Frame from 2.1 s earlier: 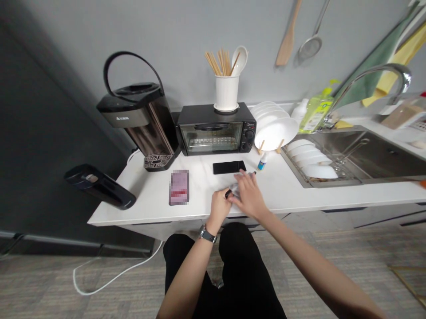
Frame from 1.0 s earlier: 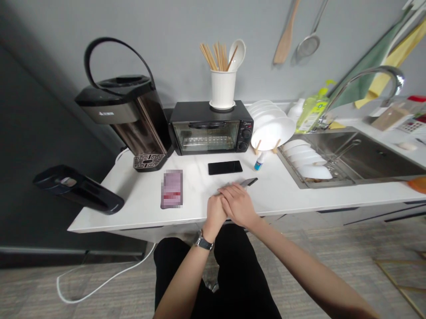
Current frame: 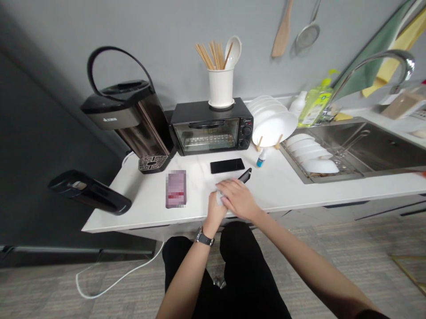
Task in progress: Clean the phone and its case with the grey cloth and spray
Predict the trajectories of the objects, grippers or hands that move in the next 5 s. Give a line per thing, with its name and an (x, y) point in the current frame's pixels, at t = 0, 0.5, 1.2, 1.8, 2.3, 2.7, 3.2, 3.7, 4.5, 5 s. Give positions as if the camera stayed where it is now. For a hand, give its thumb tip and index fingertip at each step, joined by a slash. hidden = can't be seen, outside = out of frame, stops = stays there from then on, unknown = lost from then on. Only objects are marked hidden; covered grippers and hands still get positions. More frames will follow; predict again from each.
grey cleaning cloth: (221, 197) (242, 182) (252, 169) (232, 168) (227, 171) (223, 171) (231, 168) (230, 171) (225, 173) (235, 167)
dark grey phone case with black rim: (243, 178) (234, 189) (240, 176) (237, 175) (237, 179) (235, 179) (236, 179) (237, 178) (235, 180) (238, 176)
left hand: (230, 193)/(234, 194) (229, 193)/(235, 192) (241, 175)/(243, 173) (233, 173)/(236, 173) (236, 171)/(236, 172) (235, 169)/(237, 169) unknown
right hand: (226, 194)/(220, 184) (240, 182)/(233, 180) (261, 171)/(249, 156) (234, 171)/(228, 163) (239, 169)/(226, 164) (239, 168)/(224, 163) (240, 165)/(227, 160) (240, 168)/(226, 163) (237, 169)/(224, 164) (240, 167)/(228, 161)

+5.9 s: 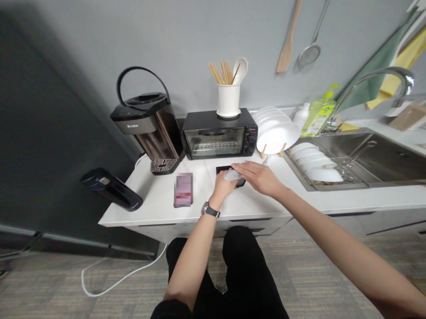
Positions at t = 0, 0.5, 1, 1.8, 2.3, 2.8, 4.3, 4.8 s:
grey cleaning cloth: (232, 175) (239, 171) (243, 170) (246, 172) hidden hidden (239, 193) (238, 196)
dark grey phone case with black rim: (240, 183) (240, 182) (237, 193) (238, 196) (231, 178) (236, 196) (231, 199) (229, 200)
left hand: (238, 178)/(240, 179) (239, 175)/(240, 177) (242, 184)/(245, 185) (249, 180)/(246, 183) (227, 179)/(232, 171) (232, 208)/(221, 182) (232, 210)/(222, 183) (233, 211)/(222, 184)
right hand: (243, 177)/(232, 167) (245, 167)/(235, 165) (245, 165)/(242, 167) (247, 162)/(251, 171) unknown

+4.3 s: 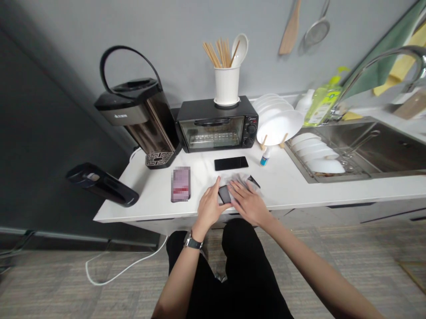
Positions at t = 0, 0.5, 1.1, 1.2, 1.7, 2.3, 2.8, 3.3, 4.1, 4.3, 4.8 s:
grey cleaning cloth: (238, 186) (237, 189) (232, 190) (225, 196) (241, 185) (238, 188) (235, 185) (234, 192) (232, 188) (233, 187) (238, 191)
dark grey phone case with black rim: (230, 192) (227, 193) (240, 189) (242, 188) (233, 191) (241, 189) (230, 192) (227, 196) (248, 184) (243, 189) (243, 190)
right hand: (233, 201)/(228, 185) (243, 194)/(238, 180) (234, 203)/(230, 187) (229, 209)/(225, 192) (236, 199)/(241, 177) (228, 210)/(227, 188) (233, 198)/(228, 184) (239, 186)/(234, 185) (233, 196)/(226, 185) (235, 200)/(230, 184) (252, 184)/(249, 184)

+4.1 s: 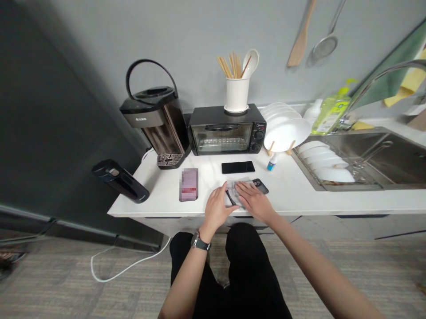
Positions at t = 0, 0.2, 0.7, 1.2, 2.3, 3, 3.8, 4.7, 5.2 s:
grey cleaning cloth: (238, 191) (240, 190) (244, 194) (245, 194) (252, 189) (251, 191) (243, 188) (241, 190) (259, 189)
dark grey phone case with black rim: (254, 188) (249, 192) (250, 193) (253, 190) (243, 193) (241, 194) (238, 195) (255, 189) (246, 194)
right hand: (239, 198)/(233, 187) (241, 203)/(237, 187) (258, 188)/(256, 188) (266, 182)/(265, 186) (242, 209)/(245, 186) (245, 212)/(247, 189) (243, 202)/(240, 184) (239, 209)/(241, 187) (261, 205)/(264, 185)

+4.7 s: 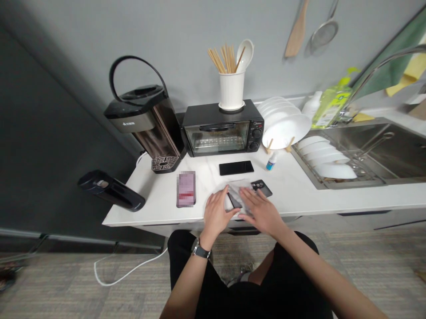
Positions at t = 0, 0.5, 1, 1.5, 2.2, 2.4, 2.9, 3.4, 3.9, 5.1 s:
grey cleaning cloth: (240, 193) (259, 191) (252, 203) (242, 179) (252, 188) (253, 186) (251, 187) (250, 190) (232, 202) (255, 198)
dark grey phone case with black rim: (255, 191) (246, 196) (251, 193) (245, 173) stops
phone with black screen and silver back: (236, 167) (236, 167) (240, 167) (228, 170) (248, 201) (251, 195) (249, 196) (237, 201) (247, 195) (242, 199)
left hand: (238, 208)/(229, 185) (238, 208)/(229, 183) (239, 174)/(236, 160) (227, 175)/(228, 178) (252, 198)/(247, 194) (250, 203)/(248, 184) (248, 208)/(242, 182) (235, 215)/(226, 184) (228, 210)/(227, 186) (237, 215)/(227, 184)
right hand: (239, 214)/(240, 190) (261, 208)/(264, 188) (269, 213)/(259, 202) (254, 183)/(247, 178) (261, 185)/(257, 180) (261, 185)/(256, 181) (260, 189)/(253, 183) (239, 207)/(240, 188) (226, 227)/(222, 208) (245, 220)/(241, 202)

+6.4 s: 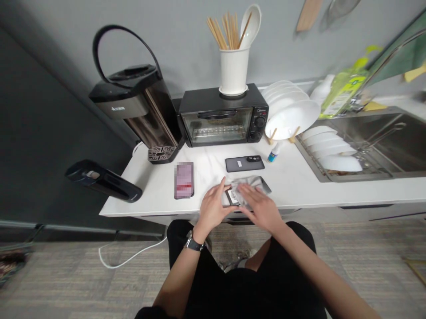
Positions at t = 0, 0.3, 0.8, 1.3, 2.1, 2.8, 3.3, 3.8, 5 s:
phone with black screen and silver back: (243, 193) (246, 191) (241, 191) (242, 191) (252, 189) (252, 188) (240, 192) (254, 187) (253, 188)
right hand: (236, 210)/(235, 189) (239, 210)/(236, 190) (236, 208)/(237, 187) (237, 205)/(240, 185) (235, 218)/(230, 199) (230, 214)/(228, 194) (240, 202)/(242, 182) (250, 201)/(242, 186) (238, 215)/(239, 190)

